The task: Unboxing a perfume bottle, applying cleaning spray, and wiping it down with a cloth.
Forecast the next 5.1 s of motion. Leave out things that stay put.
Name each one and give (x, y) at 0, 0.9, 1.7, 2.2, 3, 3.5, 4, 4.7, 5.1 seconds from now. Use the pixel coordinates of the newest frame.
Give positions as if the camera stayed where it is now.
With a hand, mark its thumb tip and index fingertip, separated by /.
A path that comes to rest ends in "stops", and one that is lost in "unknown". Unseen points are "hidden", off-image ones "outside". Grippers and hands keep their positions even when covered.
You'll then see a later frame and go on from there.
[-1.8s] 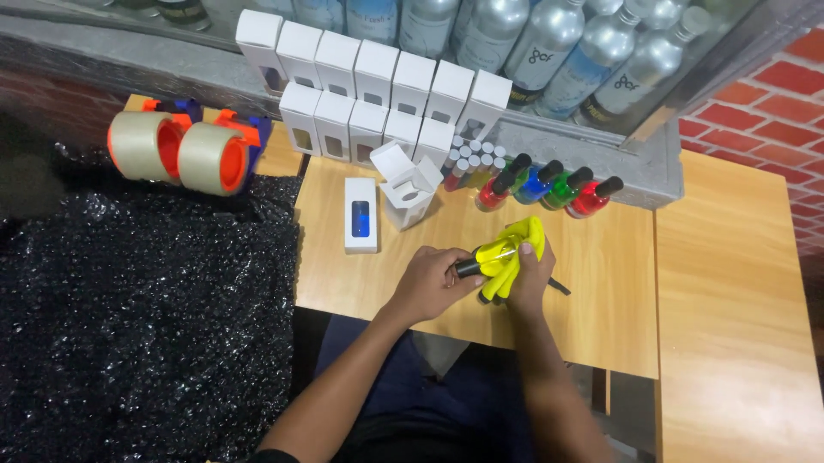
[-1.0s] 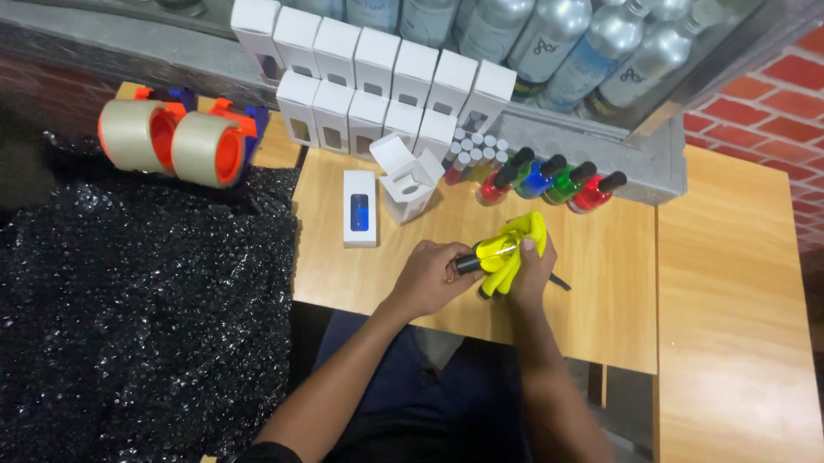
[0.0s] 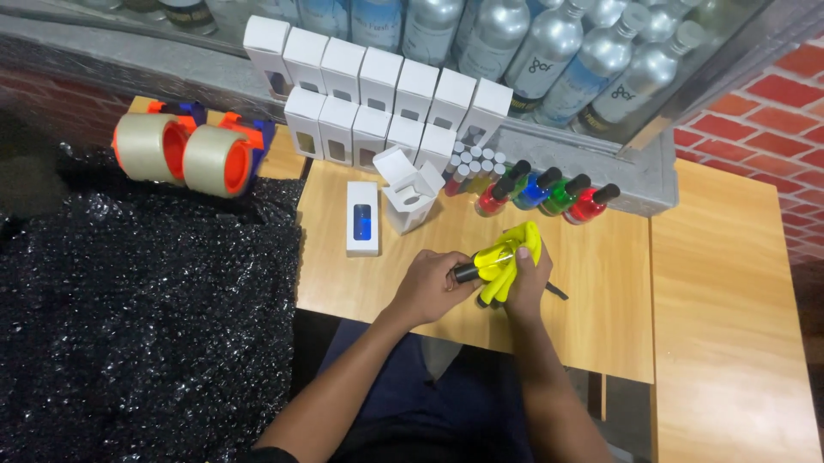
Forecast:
left hand: (478, 288)/(471, 268) (483, 277)/(473, 269) (471, 266)/(471, 271) (475, 269)/(471, 272) stops
right hand: (522, 244)/(509, 231) (517, 243)/(508, 231) (514, 242)/(504, 237) (512, 241)/(503, 239) (510, 241)/(501, 238) (512, 245)/(500, 240) (512, 247)/(498, 242) (505, 251)/(497, 242) (512, 248)/(493, 251)

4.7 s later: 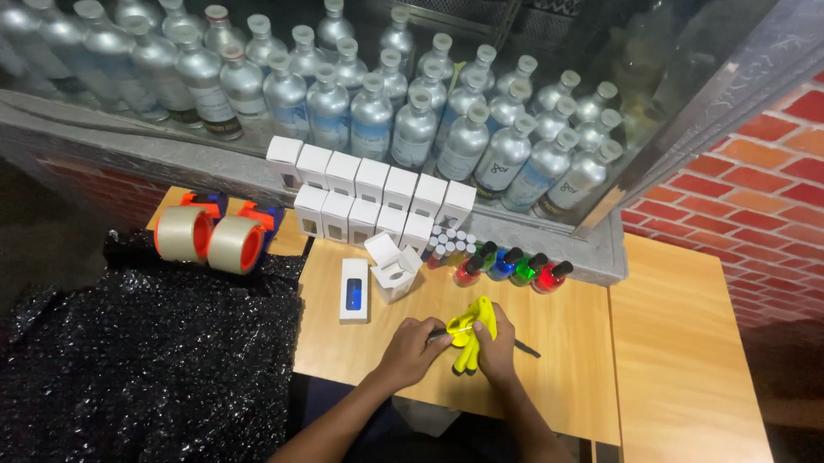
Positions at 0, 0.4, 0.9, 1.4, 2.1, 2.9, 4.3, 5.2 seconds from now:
yellow perfume bottle with black cap: (456, 331) (454, 333) (455, 331) (454, 333) (454, 333) (455, 330) (451, 317) (477, 351)
yellow cleaning cloth: (474, 333) (475, 333) (478, 331) (476, 333) (477, 331) (476, 330) (519, 333) (512, 326)
left hand: (450, 335)/(446, 334) (452, 338)/(447, 340) (450, 337)/(443, 342) (450, 338)/(443, 342) (451, 337)/(445, 341) (453, 339)/(443, 338) (433, 304)/(462, 311) (476, 337)/(483, 331)
right hand: (477, 320)/(472, 310) (483, 317)/(468, 319) (498, 312)/(466, 313) (485, 315)/(469, 314) (485, 315)/(469, 314) (474, 312)/(471, 314) (543, 337)/(532, 306) (500, 303)/(506, 300)

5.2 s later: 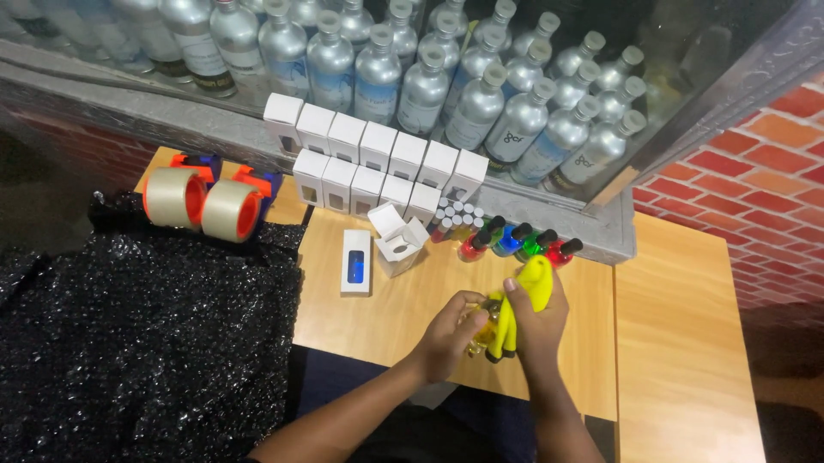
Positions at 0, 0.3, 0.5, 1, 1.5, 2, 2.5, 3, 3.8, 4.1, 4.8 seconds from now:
yellow perfume bottle with black cap: (484, 327) (476, 327) (480, 330) (479, 333) (496, 337) (483, 327) (497, 323) (493, 324) (496, 337) stops
yellow cleaning cloth: (521, 302) (499, 313) (513, 316) (520, 324) (539, 320) (519, 312) (540, 305) (536, 306) (552, 325) (546, 313) (556, 322)
left hand: (485, 312)/(490, 306) (486, 312)/(488, 305) (492, 320)/(497, 305) (464, 300)/(480, 309) (485, 320)/(485, 321) (492, 333)/(485, 302) (483, 304)/(487, 293) (504, 340)/(492, 308) (489, 326)/(489, 315) (512, 347)/(504, 298) (516, 356)/(507, 302)
right hand: (510, 278)/(516, 276) (494, 301)/(480, 282) (514, 296)/(498, 302) (506, 318)/(510, 304) (567, 279)/(553, 303) (516, 294)/(509, 297) (555, 283)/(545, 278) (555, 273)/(535, 285) (579, 286)/(565, 305) (557, 300)/(545, 294) (578, 307)/(559, 299)

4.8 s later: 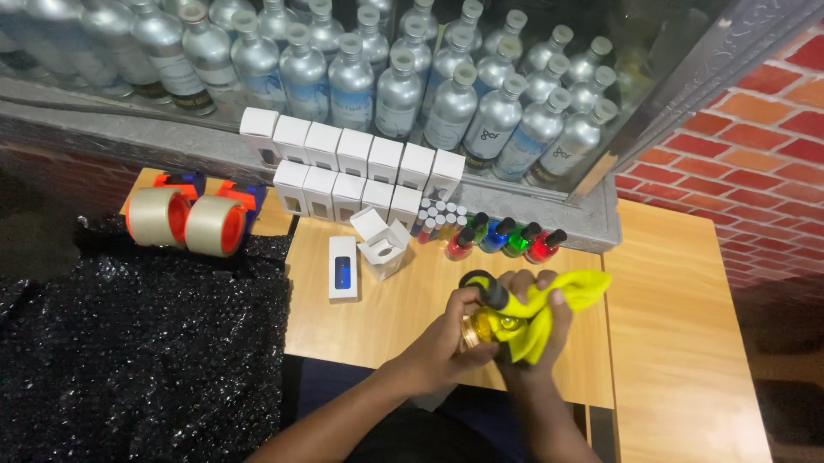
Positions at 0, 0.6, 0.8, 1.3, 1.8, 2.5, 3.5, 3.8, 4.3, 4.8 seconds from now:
yellow perfume bottle with black cap: (484, 327) (488, 332) (490, 327) (482, 317) (449, 290) (461, 325) (482, 340) (476, 317) (465, 335) (485, 314)
yellow cleaning cloth: (536, 311) (551, 324) (555, 319) (503, 317) (499, 314) (474, 318) (497, 305) (496, 309) (484, 327) (506, 303)
left hand: (497, 348)/(490, 296) (493, 334)/(495, 317) (488, 321)/(489, 311) (509, 340)/(492, 293) (482, 318)/(460, 279) (452, 277)/(471, 295) (501, 319)/(477, 330) (483, 282)/(486, 301) (470, 296)/(491, 312) (476, 305)/(469, 334)
right hand: (556, 295)/(537, 289) (583, 283)/(563, 312) (586, 279)/(568, 306) (500, 283)/(490, 292) (502, 281)/(498, 303) (443, 347)/(448, 314) (506, 266)/(485, 271) (483, 303)/(492, 278) (473, 320)/(472, 304) (506, 284)/(497, 286)

